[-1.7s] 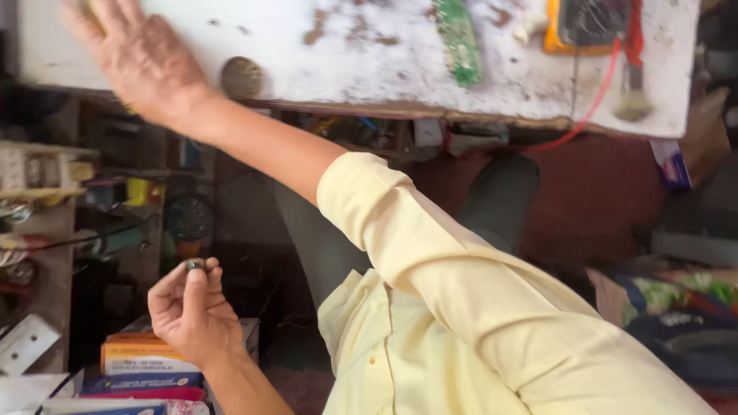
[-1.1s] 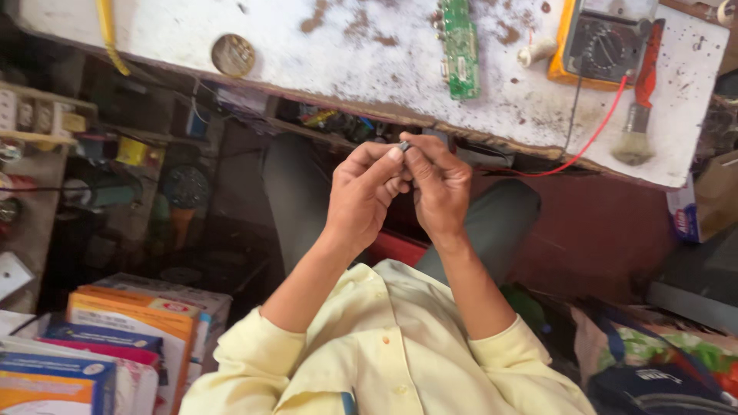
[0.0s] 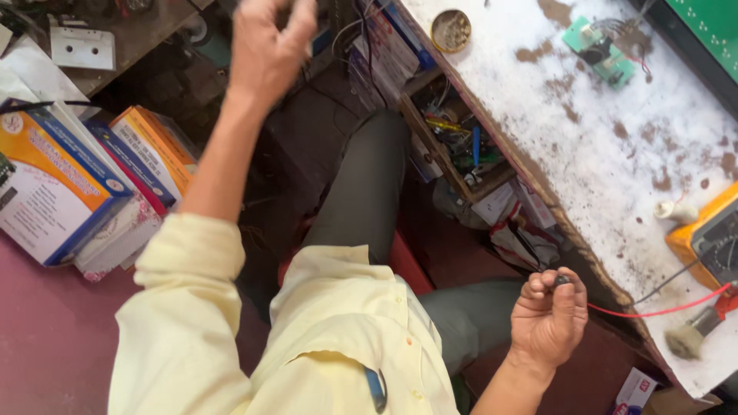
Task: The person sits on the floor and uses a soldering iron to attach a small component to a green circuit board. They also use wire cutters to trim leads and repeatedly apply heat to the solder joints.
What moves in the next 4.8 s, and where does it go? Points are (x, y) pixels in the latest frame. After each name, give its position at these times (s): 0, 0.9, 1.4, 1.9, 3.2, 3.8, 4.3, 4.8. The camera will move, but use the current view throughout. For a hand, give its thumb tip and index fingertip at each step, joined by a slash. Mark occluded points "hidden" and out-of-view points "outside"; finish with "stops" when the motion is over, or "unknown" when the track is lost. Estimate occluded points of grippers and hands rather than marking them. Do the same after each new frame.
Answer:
small black component: (562, 280) (548, 287) (541, 288) (587, 258) (631, 171) stops
yellow soldering iron: outside outside outside outside (440, 136) (494, 128) (610, 240) (633, 336)
small green circuit board with knob: (598, 52) (598, 52) (598, 52) (598, 52) (598, 52) (598, 52) (598, 52) (631, 74)
right hand: (570, 288)/(568, 274) (558, 293)/(558, 282) (554, 295)/(555, 285) (593, 269)/(599, 262) (435, 183)/(469, 171) (510, 118)/(508, 104) (676, 272)/(663, 246) (707, 389)/(693, 353)

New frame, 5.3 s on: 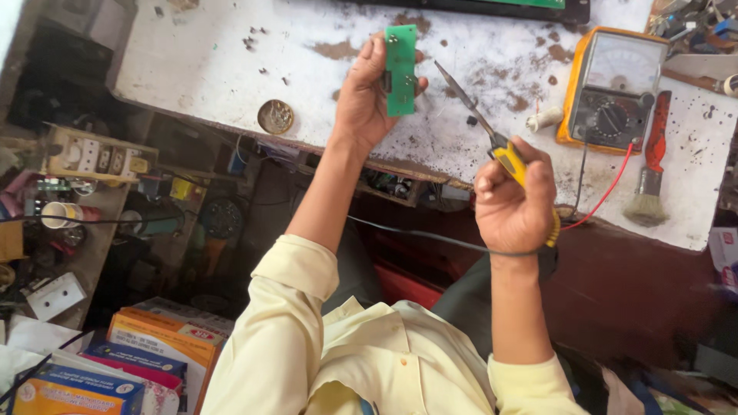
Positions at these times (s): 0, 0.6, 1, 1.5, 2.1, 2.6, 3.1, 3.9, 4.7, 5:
yellow soldering iron: (509, 159) (477, 137) (473, 147) (462, 198) (459, 223) (467, 229) (467, 229) (467, 231) (455, 239) (452, 239)
small green circuit board with knob: (400, 70) (401, 79) (399, 85) (399, 143) (388, 180) (389, 190) (385, 197) (386, 198) (395, 194) (395, 194)
left hand: (380, 44)/(397, 41) (381, 47)/(405, 52) (380, 51)/(402, 59) (378, 110)/(397, 118) (366, 148)/(382, 160) (369, 160)/(381, 172) (369, 164)/(380, 179) (373, 164)/(385, 178) (374, 166)/(388, 171) (374, 166)/(388, 172)
right hand: (542, 169)/(519, 147) (486, 142)/(480, 124) (487, 151)/(477, 134) (475, 206)/(466, 188) (475, 230)/(459, 215) (483, 234)/(467, 219) (484, 234)/(469, 219) (487, 239)/(471, 223) (471, 245)/(452, 230) (468, 244)/(448, 229)

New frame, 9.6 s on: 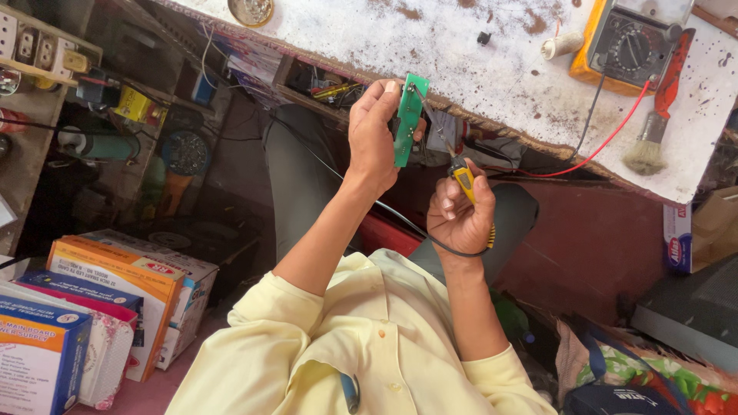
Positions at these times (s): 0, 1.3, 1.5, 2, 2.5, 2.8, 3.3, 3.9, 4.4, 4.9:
yellow soldering iron: (464, 176) (462, 183) (462, 185) (504, 164) (478, 175) (467, 172) (470, 172) (480, 175) (502, 170) (472, 171)
left hand: (392, 82)/(408, 94) (387, 80)/(407, 98) (386, 80)/(406, 98) (382, 78)/(401, 91) (375, 73)/(397, 87) (380, 73)/(402, 87) stops
right hand: (483, 181)/(467, 164) (484, 187)/(468, 172) (483, 188)/(470, 173) (523, 171)/(514, 154) (502, 181)/(489, 163) (487, 180)/(477, 162) (487, 182)/(479, 164) (502, 179)/(490, 162) (522, 174)/(510, 156) (487, 182)/(483, 161)

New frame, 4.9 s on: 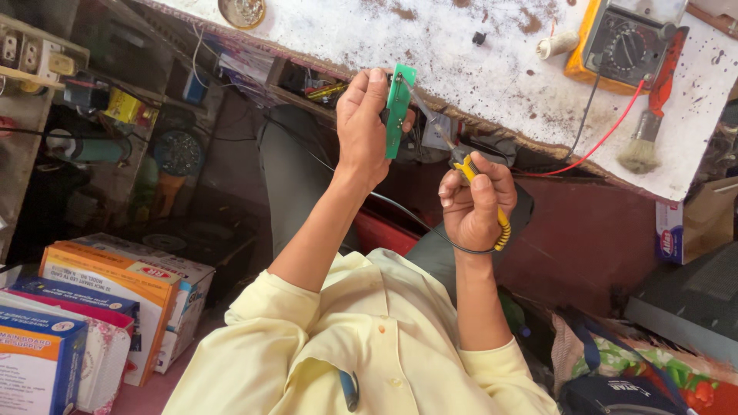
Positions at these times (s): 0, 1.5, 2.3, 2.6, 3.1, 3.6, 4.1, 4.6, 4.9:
yellow soldering iron: (467, 168) (490, 168) (503, 166) (504, 166) (497, 171) (465, 178) (469, 173) (469, 172) (493, 158)
small green circuit board with knob: (398, 111) (405, 98) (397, 70) (385, 32) (385, 112) (389, 114) (396, 106) (399, 105) (393, 101)
left hand: (377, 70)/(394, 82) (382, 66)/(389, 68) (380, 20)/(385, 24) outside (372, 85)/(381, 52) (382, 92)/(385, 64) (390, 84)/(394, 63) (390, 81)/(396, 63) (378, 77)/(388, 62)
right hand: (482, 180)/(478, 158) (511, 168)/(495, 152) (526, 171)/(510, 153) (529, 170)/(513, 152) (522, 177)/(507, 157) (479, 193)/(478, 171) (483, 187)/(480, 166) (488, 183)/(481, 165) (517, 162)/(500, 148)

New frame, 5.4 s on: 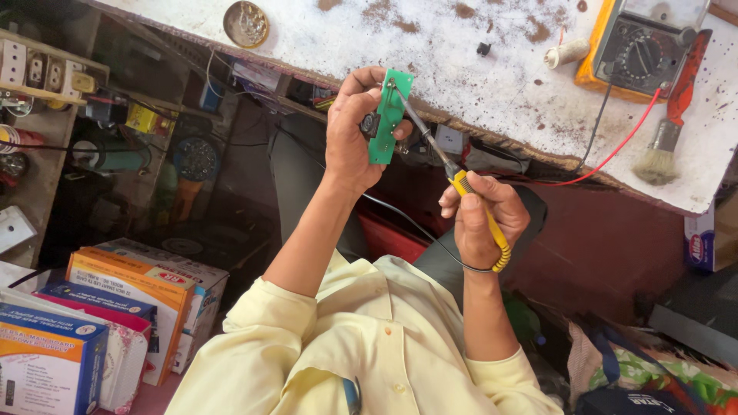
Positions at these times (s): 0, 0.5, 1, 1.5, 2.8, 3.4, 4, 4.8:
yellow soldering iron: (461, 183) (462, 182) (483, 185) (509, 176) (462, 180) (483, 177) (470, 175) (469, 174)
small green circuit board with knob: (390, 116) (391, 116) (389, 116) (390, 115) (390, 115) (393, 114) (404, 114) (415, 109)
left hand: (373, 93)/(384, 76) (375, 94)/(384, 77) (373, 93)/(380, 78) (375, 87)/(383, 77) (376, 88)/(383, 79) (378, 86)/(386, 77) (391, 87)/(399, 79) (406, 73)/(412, 74)
right hand: (471, 199)/(473, 177) (474, 198)/(474, 178) (504, 191)/(494, 178) (530, 179)/(517, 163) (477, 191)/(473, 176) (504, 186)/(496, 171) (492, 173)/(471, 167) (487, 171)/(473, 179)

